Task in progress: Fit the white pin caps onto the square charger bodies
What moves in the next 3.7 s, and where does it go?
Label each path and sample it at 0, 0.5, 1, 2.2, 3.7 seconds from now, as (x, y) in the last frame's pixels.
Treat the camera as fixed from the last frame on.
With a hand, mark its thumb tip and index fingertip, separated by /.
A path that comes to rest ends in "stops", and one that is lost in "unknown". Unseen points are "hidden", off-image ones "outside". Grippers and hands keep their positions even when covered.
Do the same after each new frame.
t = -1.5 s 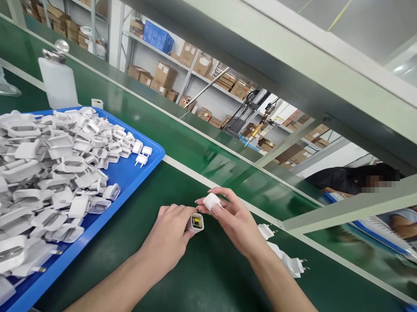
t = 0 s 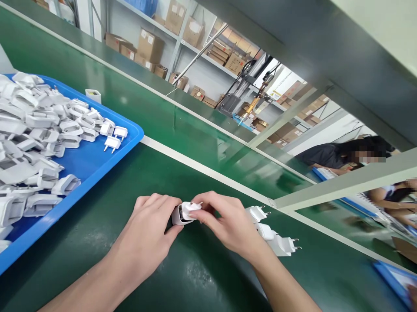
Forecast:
left hand: (176, 220)/(183, 214) (182, 218)/(184, 217) (183, 222)/(180, 208) (180, 216)/(182, 206) (169, 206)/(174, 202)
right hand: (191, 207)/(193, 209) (192, 209)/(190, 217) (194, 204)/(193, 208) (188, 148)/(190, 138) (159, 151)/(156, 140)

